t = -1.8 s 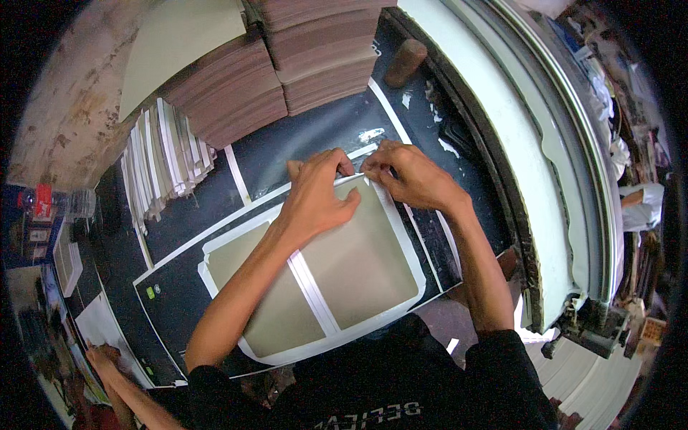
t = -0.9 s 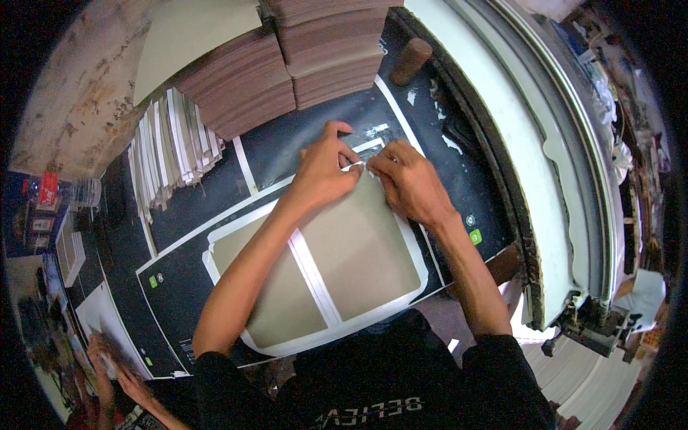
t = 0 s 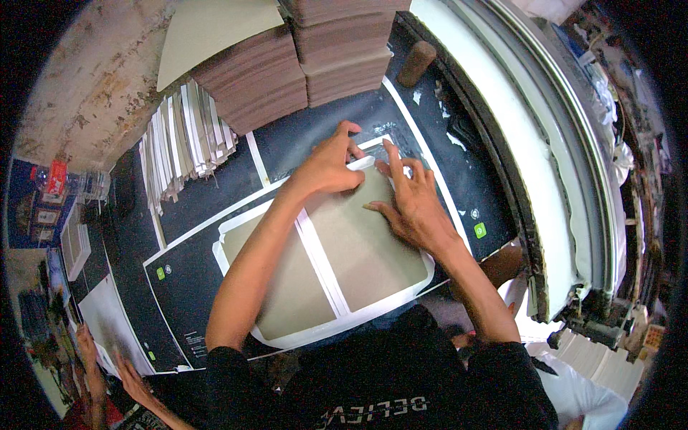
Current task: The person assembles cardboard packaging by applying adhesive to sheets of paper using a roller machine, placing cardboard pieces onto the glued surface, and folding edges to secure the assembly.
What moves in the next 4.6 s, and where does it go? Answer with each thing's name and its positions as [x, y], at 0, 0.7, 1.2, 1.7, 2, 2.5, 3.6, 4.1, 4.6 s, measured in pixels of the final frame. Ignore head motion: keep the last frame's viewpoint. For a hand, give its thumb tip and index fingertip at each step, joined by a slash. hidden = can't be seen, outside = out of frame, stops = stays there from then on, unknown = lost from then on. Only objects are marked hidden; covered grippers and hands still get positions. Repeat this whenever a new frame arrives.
white-edged two-panel cardboard cover: [325, 261] [330, 249] [325, 243] [304, 260] [250, 274] [179, 322] [178, 316] stops
black smartphone: hidden [119, 192] [119, 192] [119, 192] [119, 192] [119, 192] [118, 189] [123, 168] [131, 168]
left hand: [359, 177]/[355, 132] [256, 194]/[247, 207] [251, 240]/[235, 207] [224, 244]/[207, 217] [180, 262]/[165, 243] [126, 307]/[111, 290] [141, 188]/[115, 212] [142, 188]/[110, 185] [140, 166]/[125, 188]
right hand: [373, 201]/[390, 143] [385, 202]/[381, 177] [358, 200]/[307, 148] [307, 217]/[290, 171] [286, 229]/[276, 190] [270, 245]/[264, 196] [390, 216]/[393, 210] stops

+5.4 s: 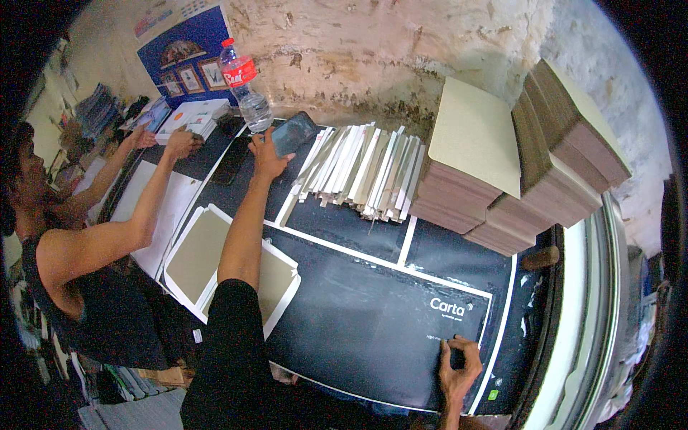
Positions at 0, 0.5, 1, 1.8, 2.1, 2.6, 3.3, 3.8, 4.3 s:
black smartphone: [292, 133] [292, 134] [294, 131] [285, 135] [282, 136] [261, 165] hidden hidden hidden
left hand: [292, 156]/[273, 126] [290, 156]/[270, 127] [289, 154]/[274, 124] [292, 154]/[260, 136] [283, 144]/[250, 131] [438, 325]/[441, 320] [479, 306]/[468, 313] [470, 300]/[449, 312] [471, 303]/[450, 314]
right hand: [448, 345]/[452, 346] [447, 345]/[450, 343] [451, 345]/[454, 342] [478, 346]/[473, 353] [467, 340]/[467, 347] [473, 330]/[494, 317] [428, 426]/[427, 424] outside outside

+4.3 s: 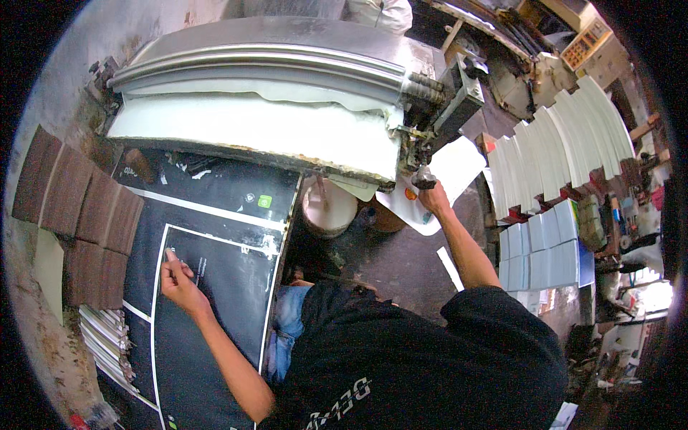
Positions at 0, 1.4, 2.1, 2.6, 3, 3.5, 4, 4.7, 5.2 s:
white paper sheet with Shell logo: [441, 183] [442, 184] [301, 136] [225, 71] [244, 32] [259, 34] [268, 28] [267, 29] [190, 80]
left hand: [169, 253]/[182, 271] [192, 245]/[202, 262] [346, 303]/[271, 242] [181, 162]/[197, 166] [173, 69]/[193, 80] [186, 124]/[178, 123] [230, 104]/[205, 77] [238, 82]/[233, 70] [157, 142]/[133, 138]
right hand: [420, 190]/[419, 169] [403, 202]/[402, 197] [310, 7]/[265, 32] outside [233, 47]/[235, 39] [255, 41]/[268, 20] [252, 49]/[263, 27] [252, 45]/[258, 32] [273, 50]/[254, 17]

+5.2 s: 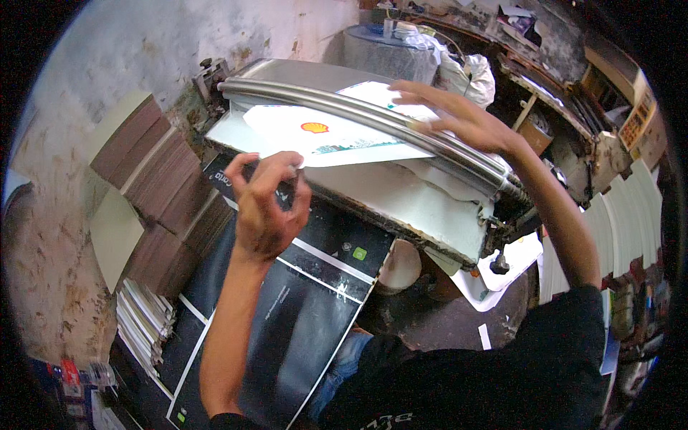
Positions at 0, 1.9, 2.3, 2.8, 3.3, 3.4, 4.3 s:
white paper sheet with Shell logo: [339, 129] [261, 340] stops
grey cardboard panel: [115, 234] [115, 234] [112, 291] [233, 370] [243, 371] stops
left hand: [299, 176]/[290, 168] [269, 387]/[238, 360] [193, 403]/[191, 390] [237, 397]/[223, 394] [272, 398]/[232, 399] stops
right hand: [419, 132]/[399, 88] [141, 221]/[110, 207] [146, 262]/[121, 273] [263, 365]/[270, 352] [272, 361]/[273, 348] stops

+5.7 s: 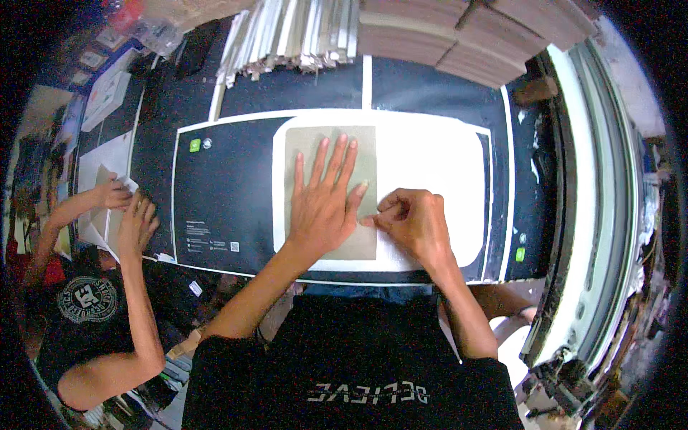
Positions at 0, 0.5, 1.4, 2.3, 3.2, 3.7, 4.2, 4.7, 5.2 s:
narrow cardboard spine strip: hidden hidden [227, 90] [382, 250] [385, 195] stops
left hand: [360, 185]/[354, 143] [203, 76]/[216, 37] [226, 103]/[216, 110] [381, 272]/[384, 251] [384, 195]/[388, 151] [383, 193]/[387, 148] [383, 193]/[387, 146] [389, 195]/[389, 145] [389, 195]/[389, 143]

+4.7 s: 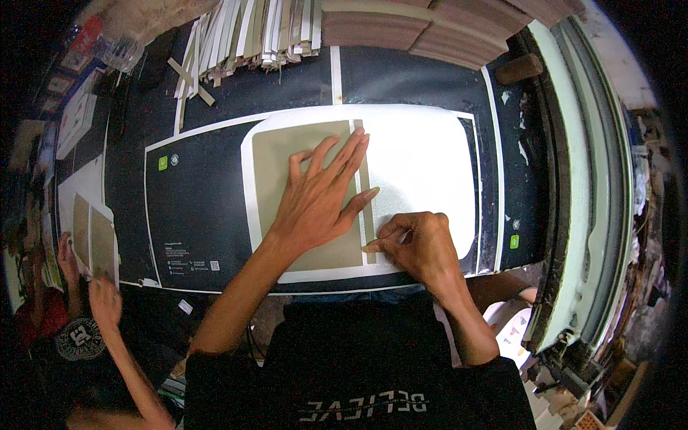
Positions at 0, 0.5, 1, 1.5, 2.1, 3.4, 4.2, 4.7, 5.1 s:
grey cardboard panel: outside outside outside outside outside hidden [438, 176] [425, 187] [421, 189]
left hand: [370, 195]/[365, 140] [370, 194]/[365, 138] [344, 39]/outside outside outside unknown
right hand: [384, 239]/[388, 239] [382, 239]/[387, 238] [383, 231]/[399, 226] [393, 244]/[396, 237] [395, 242]/[399, 235] unknown

